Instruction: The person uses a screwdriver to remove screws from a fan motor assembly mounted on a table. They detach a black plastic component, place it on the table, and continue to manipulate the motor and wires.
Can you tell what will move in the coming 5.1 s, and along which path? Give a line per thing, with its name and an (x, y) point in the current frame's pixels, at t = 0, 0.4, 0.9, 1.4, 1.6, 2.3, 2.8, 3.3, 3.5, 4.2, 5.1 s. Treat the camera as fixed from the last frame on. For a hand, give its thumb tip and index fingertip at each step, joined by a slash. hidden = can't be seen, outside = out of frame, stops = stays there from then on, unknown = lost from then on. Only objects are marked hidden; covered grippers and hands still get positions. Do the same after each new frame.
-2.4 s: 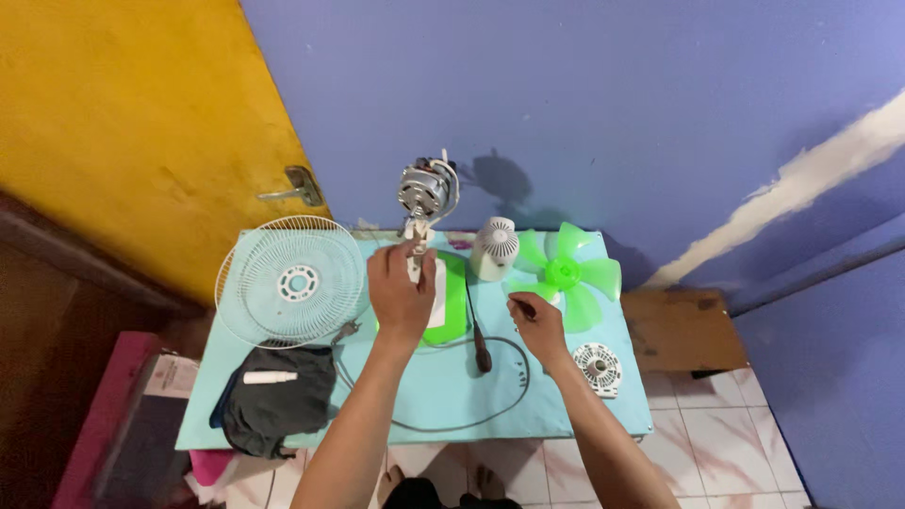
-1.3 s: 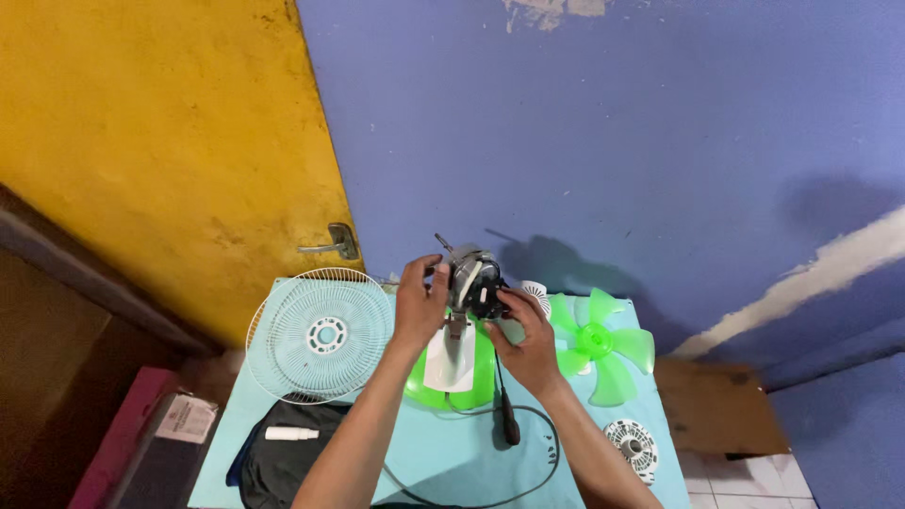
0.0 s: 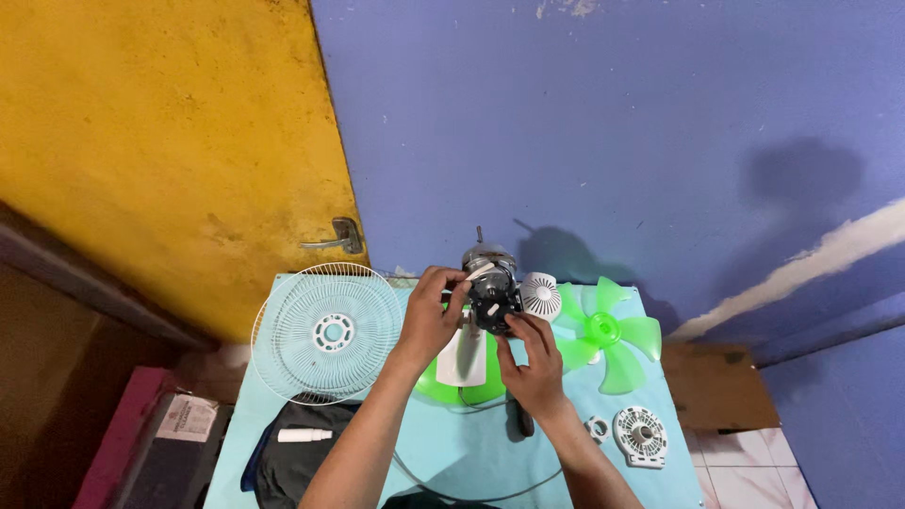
black plastic gearbox: (493, 304) (497, 308) (518, 331) (520, 338) (519, 348) (507, 391) (455, 416) (446, 408) (443, 396) (458, 383) (442, 382)
dark-handled screwdriver: (523, 417) (523, 417) (523, 417) (523, 417) (523, 417) (522, 399) (521, 388) (525, 390) (537, 386) (562, 412) (550, 424)
metal linkage arm with white end: hidden hidden (500, 351) (502, 370) (510, 380) (519, 441) (472, 458) (464, 451) (469, 435) (481, 416) (475, 410)
left hand: (468, 285)/(464, 276) (465, 285)/(464, 271) (452, 287)/(454, 266) (480, 345)/(473, 334) (512, 384)/(504, 368) (505, 413)/(505, 411) (455, 431)/(457, 433) (452, 425)/(449, 427) (452, 415)/(444, 416) (469, 405)/(470, 386) (462, 395)/(459, 382)
right hand: (500, 337)/(511, 316) (506, 335)/(515, 312) (525, 350)/(536, 328) (529, 360)/(536, 340) (529, 371)/(535, 355) (525, 401)/(520, 394) (522, 418)/(527, 411) (524, 414)/(534, 409) (538, 412)/(535, 410) (602, 425)/(594, 408) (583, 436)/(579, 419)

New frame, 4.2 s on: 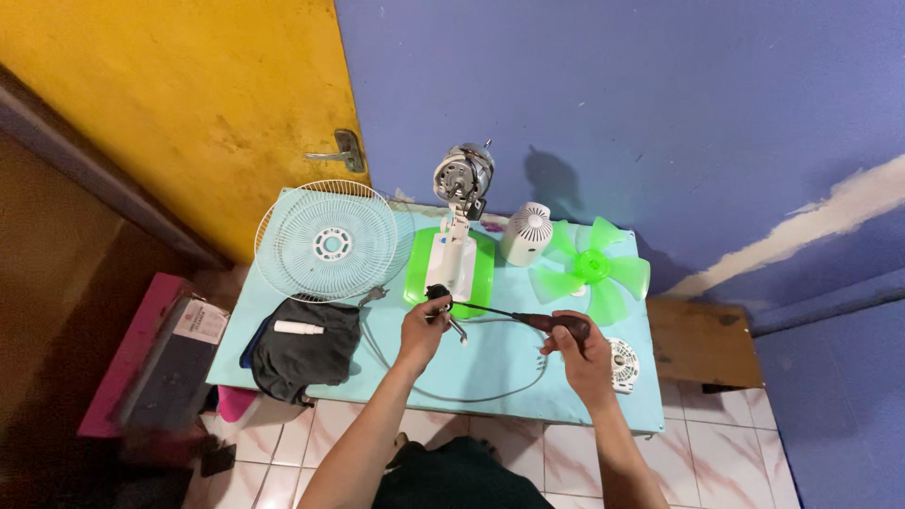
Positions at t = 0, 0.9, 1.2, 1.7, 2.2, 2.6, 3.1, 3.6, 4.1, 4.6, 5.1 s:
black plastic gearbox: (438, 296) (423, 292) (423, 292) (422, 293) (424, 298) (455, 331) (457, 341) (460, 346) (453, 338) (448, 330) (432, 334)
dark-handled screwdriver: (526, 318) (510, 322) (506, 323) (499, 322) (501, 323) (486, 329) (481, 333) (508, 339) (534, 325) (557, 318) (531, 338)
metal linkage arm with white end: (457, 327) (451, 320) (451, 321) (452, 320) (452, 329) (465, 359) (471, 372) (469, 377) (466, 341) (469, 329) (451, 344)
left hand: (446, 315)/(449, 300) (441, 305)/(439, 295) (442, 307)/(439, 294) (440, 308)/(436, 298) (442, 313)/(439, 305) (462, 340)/(465, 327) (468, 359)/(462, 347) (455, 371)/(470, 333) (455, 351)/(455, 327) (464, 338)/(455, 320) (445, 350)/(440, 330)
right hand: (560, 330)/(556, 318) (539, 333)/(538, 321) (530, 337)/(533, 322) (512, 338)/(548, 325) (522, 337)/(543, 319) (476, 340)/(495, 316) (472, 339)/(482, 315) (512, 341)/(523, 319) (569, 324)/(580, 306) (612, 309)/(620, 296) (562, 347)/(560, 339)

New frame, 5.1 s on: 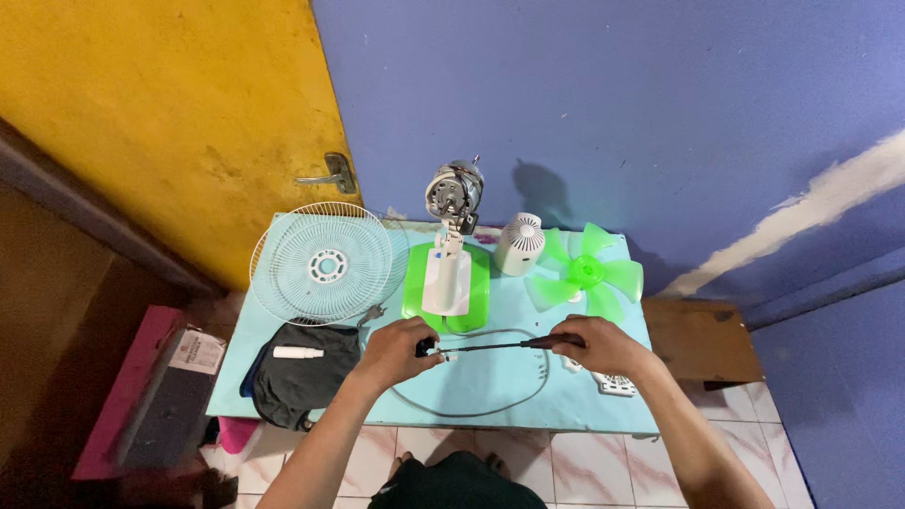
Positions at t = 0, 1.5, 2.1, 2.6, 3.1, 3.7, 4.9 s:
dark-handled screwdriver: (523, 344) (529, 313) (528, 317) (533, 325) (522, 343) (529, 334) (533, 323)
left hand: (439, 361)/(434, 342) (449, 348)/(438, 332) (449, 350)/(440, 333) (451, 347)/(440, 330) (439, 351)/(433, 333) (446, 353)/(439, 335) (454, 350)/(446, 331)
right hand: (554, 350)/(551, 342) (585, 302)/(596, 295) (585, 309)/(594, 295) (584, 311)/(604, 306) (568, 352)/(567, 339) (578, 333)/(580, 313) (592, 324)/(600, 304)

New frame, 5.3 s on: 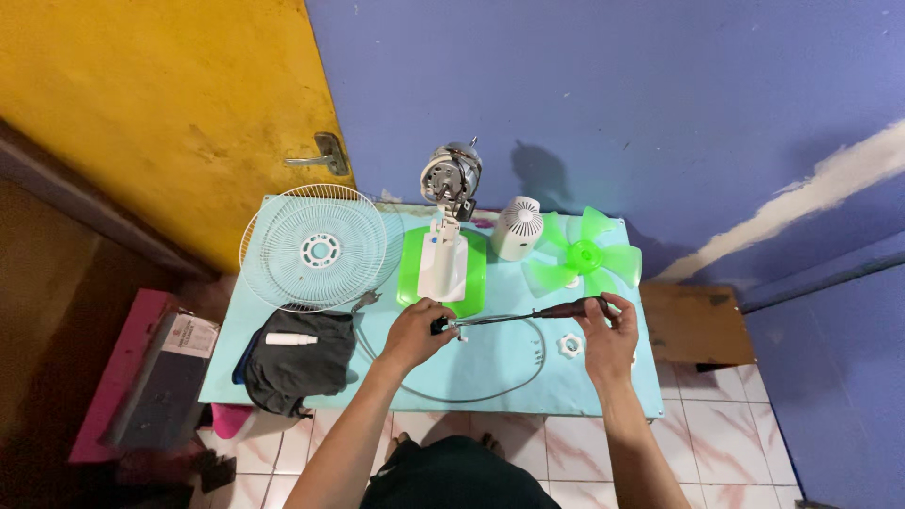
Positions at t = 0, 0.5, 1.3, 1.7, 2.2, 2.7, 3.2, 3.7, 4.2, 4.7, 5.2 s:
black plastic gearbox: (438, 324) (446, 326) (450, 333) (451, 332) (439, 336) (412, 331) (410, 322) (401, 318) (397, 310) stops
dark-handled screwdriver: (536, 314) (537, 313) (536, 316) (518, 315) stops
metal linkage arm with white end: (460, 332) (463, 337) (466, 348) (461, 338) (448, 341) (446, 345) (445, 350) stops
small metal screw: hidden hidden hidden hidden hidden hidden hidden hidden (496, 345) (525, 334) (516, 337)
left hand: (455, 333)/(450, 319) (460, 334)/(457, 324) (464, 342)/(460, 334) (466, 342)/(463, 333) (452, 349)/(447, 335) (424, 340)/(412, 322) (417, 333)/(404, 314) (423, 345)/(401, 315) (495, 347)/(497, 339) (530, 334)/(528, 328) (519, 341)/(517, 336)
right hand: (591, 304)/(602, 294) (586, 313)/(597, 294) (569, 306)/(590, 306) (546, 300)/(563, 306) (545, 308)/(570, 310) (468, 329)/(470, 325) (448, 322)/(450, 322) (467, 331)/(472, 330) (502, 342)/(500, 342) (536, 335)/(530, 332) (557, 346)/(555, 342)

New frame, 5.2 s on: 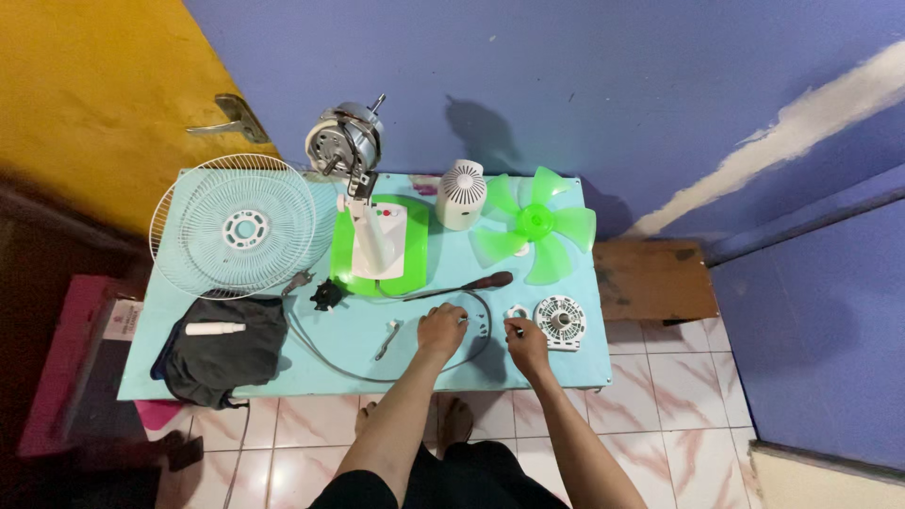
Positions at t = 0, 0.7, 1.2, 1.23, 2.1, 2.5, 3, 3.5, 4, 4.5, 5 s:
metal linkage arm with white end: (386, 339) (386, 339) (396, 336) (396, 335) (415, 328) (422, 315) (435, 308) (440, 310) (437, 322) (430, 316) (453, 324)
left hand: (467, 324)/(465, 318) (471, 326)/(473, 316) (421, 335)/(417, 321) (418, 338)/(411, 323) (414, 339)/(409, 338) (412, 329)/(408, 324) (416, 317)/(413, 305) (421, 316)/(421, 306) (437, 330)/(435, 310) (433, 322)/(435, 311) (454, 328)/(453, 325)
right hand: (507, 326)/(506, 321) (497, 327)/(496, 323) (488, 325)/(487, 320) (487, 325)/(485, 321) (439, 326)/(438, 318) (444, 317)/(444, 305) (460, 312)/(460, 305) (465, 317)/(470, 298) (460, 316)/(459, 300) (452, 316)/(447, 298) (470, 328)/(470, 312)

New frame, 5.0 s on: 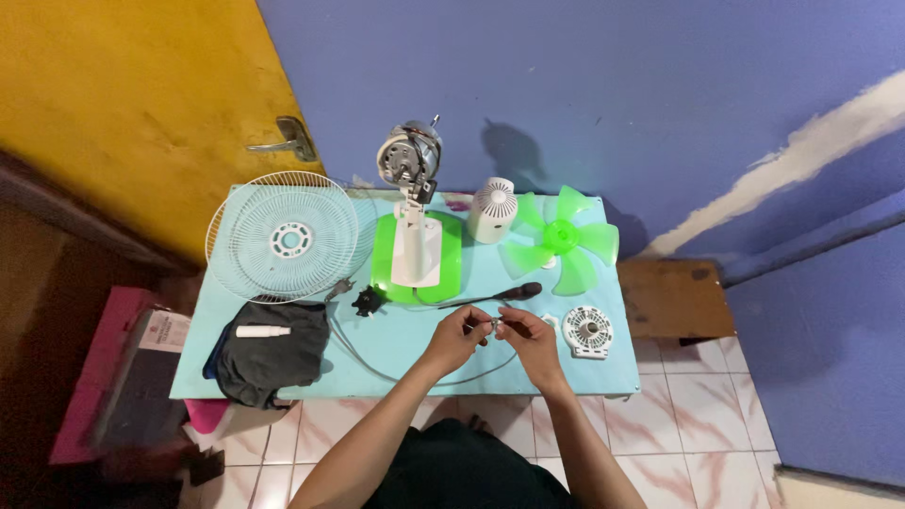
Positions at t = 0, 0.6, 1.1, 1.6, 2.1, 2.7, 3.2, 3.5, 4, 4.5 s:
black plastic gearbox: (368, 301) (368, 301) (368, 301) (368, 301) (368, 301) (358, 297) (363, 301) (369, 303) (408, 284) (460, 290)
metal linkage arm with white end: (486, 324) (523, 355) (533, 349) stops
left hand: (489, 327)/(487, 325) (508, 353)/(510, 349) (518, 346)/(521, 344) (517, 345)/(509, 346) (490, 339)/(480, 345) (365, 318)/(349, 304) (364, 318)/(357, 293) (368, 319)/(357, 305) (386, 287)/(389, 280) (438, 294)/(439, 273)
right hand: (502, 328)/(501, 314) (539, 353)/(536, 353) (546, 351)/(549, 345) (555, 349)/(556, 346) (529, 331)/(530, 322) (426, 322)/(426, 312) (375, 320)/(378, 312) (383, 317)/(383, 315) (432, 302)/(428, 301) (484, 294)/(474, 296)

